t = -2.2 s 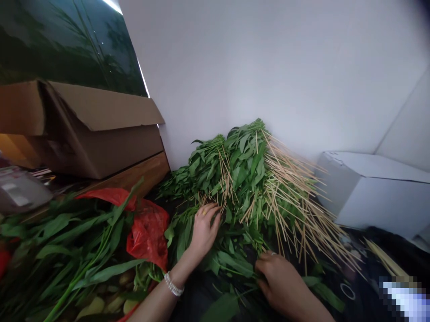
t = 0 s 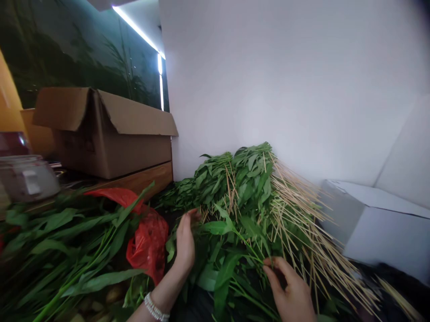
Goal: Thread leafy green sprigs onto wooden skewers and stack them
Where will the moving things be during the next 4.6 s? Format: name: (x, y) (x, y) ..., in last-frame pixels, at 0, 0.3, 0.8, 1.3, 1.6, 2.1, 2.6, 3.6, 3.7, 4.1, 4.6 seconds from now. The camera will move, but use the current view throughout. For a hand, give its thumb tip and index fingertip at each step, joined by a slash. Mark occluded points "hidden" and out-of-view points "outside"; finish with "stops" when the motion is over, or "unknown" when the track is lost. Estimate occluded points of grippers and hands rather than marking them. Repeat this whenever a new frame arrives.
leafy green sprig: (243, 241) (245, 253) (239, 255) (246, 256) (246, 256) (240, 255) (239, 255) (244, 262) (242, 260) (237, 256) (238, 252)
left hand: (191, 214)/(201, 211) (231, 245)/(237, 241) (221, 240)/(222, 244) (239, 257)/(241, 251) (235, 256)/(240, 255) (224, 240)/(225, 248) (205, 224)/(206, 229) (232, 261)/(237, 264) (228, 256)/(232, 260) (225, 245)/(225, 251) (209, 227)/(213, 234)
right hand: (265, 267)/(265, 268) (265, 270)/(262, 272) (260, 273)/(256, 272) (258, 268)/(255, 270) (260, 269)/(256, 264) (255, 269)/(249, 280) (264, 269)/(257, 271) (263, 271)/(254, 270) (261, 272)/(253, 273) (256, 275)/(248, 279) (262, 274)/(254, 272)

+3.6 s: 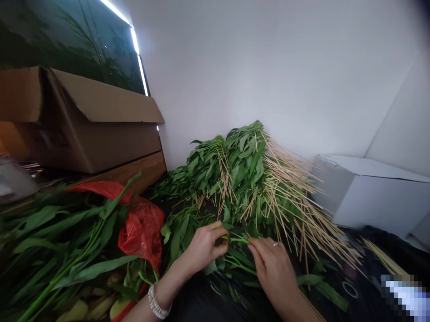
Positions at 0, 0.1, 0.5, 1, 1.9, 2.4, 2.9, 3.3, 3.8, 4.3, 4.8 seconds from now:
leafy green sprig: (236, 239) (235, 237) (229, 234) (230, 231) (234, 241) (232, 238) (235, 247) (236, 247) (242, 238) hidden hidden
bunch of plucked green leaves: hidden hidden hidden hidden hidden hidden hidden hidden (204, 242) (202, 260) (200, 255)
left hand: (225, 239)/(230, 242) (221, 235)/(226, 239) (218, 226)/(218, 231) (200, 211)/(205, 217) (220, 238)/(221, 243) unknown
right hand: (254, 245)/(246, 245) (252, 246)/(245, 247) (248, 249)/(241, 253) (253, 248)/(246, 247) (248, 250)/(243, 254) (251, 246)/(244, 246) (249, 249)/(242, 246) (249, 248)/(244, 247) (249, 241)/(247, 250) (266, 239)/(259, 226) (254, 254)/(253, 260)

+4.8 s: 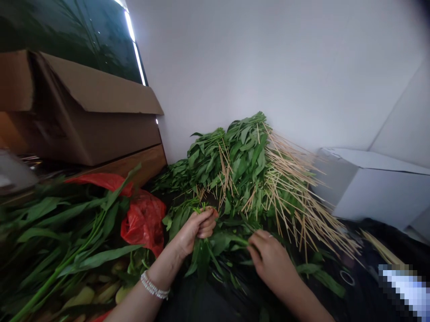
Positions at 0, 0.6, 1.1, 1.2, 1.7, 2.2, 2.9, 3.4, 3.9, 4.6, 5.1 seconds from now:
leafy green sprig: (235, 241) (233, 208) (233, 206) (233, 206) (242, 218) (240, 223) (253, 207) (233, 222) (230, 227) (238, 232) (235, 227)
bunch of plucked green leaves: (202, 245) (191, 233) (183, 233) (183, 238) hidden hidden hidden (190, 264) (190, 264) hidden hidden
left hand: (215, 209)/(212, 218) (199, 190)/(195, 184) (199, 190)/(193, 183) (197, 189)/(191, 178) (234, 216)/(240, 215) (219, 207)/(224, 210) (186, 200)/(189, 198) unknown
right hand: (255, 245)/(253, 250) (265, 232)/(263, 228) (264, 237)/(260, 232) (264, 237)/(260, 232) (261, 238)/(257, 235) (257, 239)/(253, 239) (275, 227)/(270, 226) (263, 231)/(260, 229) (258, 234)/(255, 229) (251, 236)/(249, 228) (248, 238)/(244, 237)

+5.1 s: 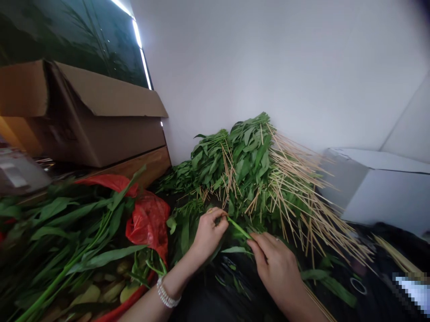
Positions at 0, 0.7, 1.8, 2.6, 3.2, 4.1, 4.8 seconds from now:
leafy green sprig: (238, 229) (244, 237) (241, 236) (243, 249) (246, 239) (238, 243) (232, 249)
bunch of plucked green leaves: hidden hidden hidden hidden (209, 228) (214, 256) (210, 257)
left hand: (225, 219)/(230, 223) (238, 233)/(242, 229) (228, 223)/(234, 222) (239, 241)/(237, 244) (216, 212)/(216, 217) (236, 234)/(236, 240) (235, 229)/(239, 238)
right hand: (252, 241)/(247, 239) (254, 242)/(251, 239) (258, 242)/(258, 251) (252, 247)/(253, 252) (258, 239)/(260, 249) (250, 240)/(244, 240) (252, 244)/(245, 249)

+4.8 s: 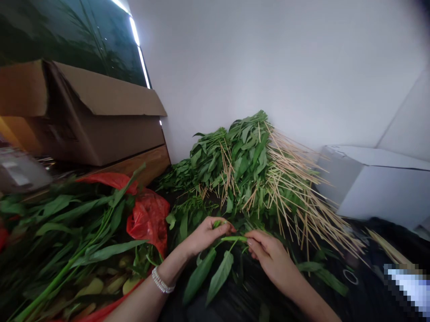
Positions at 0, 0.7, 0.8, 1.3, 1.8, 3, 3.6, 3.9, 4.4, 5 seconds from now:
leafy green sprig: (230, 243) (235, 245) (235, 243) (236, 229) (239, 247) hidden hidden hidden hidden hidden
bunch of plucked green leaves: (208, 250) (208, 268) (208, 269) (204, 255) (211, 264) (199, 238) (198, 230) (203, 231) (201, 216) (201, 216)
left hand: (232, 224)/(236, 232) (230, 244)/(230, 247) (231, 241)/(227, 247) (215, 209)/(210, 219) (241, 247)/(235, 249) (195, 192)/(193, 194) (207, 204)/(204, 189) (222, 210)/(219, 207) (220, 195)/(219, 198) (213, 201)/(214, 200)
right hand: (249, 238)/(242, 243) (246, 243)/(243, 248) (245, 242)/(242, 250) (246, 237)/(244, 252) (241, 250)/(243, 258) (255, 233)/(250, 237) (253, 236)/(249, 235) (259, 231)/(256, 227) (263, 228)/(259, 223) (301, 213)/(293, 207)

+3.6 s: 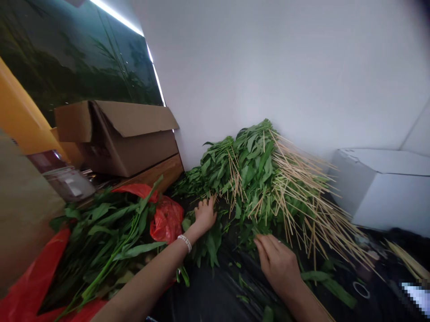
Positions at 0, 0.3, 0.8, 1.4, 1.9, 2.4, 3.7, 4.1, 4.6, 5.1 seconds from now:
bunch of plucked green leaves: (207, 236) (211, 238) (207, 227) stops
handful of leaf scraps: hidden hidden hidden hidden (260, 234) (255, 222) (240, 222) (247, 235) (241, 223) (253, 275)
left hand: (217, 211)/(214, 196) (231, 216)/(228, 213) (228, 203)/(227, 205) (221, 209)/(222, 207) (272, 247)/(268, 229) (253, 221)/(256, 222) (239, 224)/(242, 221) (256, 237)/(246, 230) (244, 222)/(244, 221) (255, 270)/(259, 269)
right hand: (257, 243)/(254, 241) (263, 238)/(260, 235) (266, 237)/(262, 232) (301, 224)/(295, 218) (334, 212)/(323, 208) (336, 244)/(328, 241) (309, 264)/(301, 269) (290, 293)/(275, 291) (299, 295)/(288, 301) (304, 268)/(298, 274)

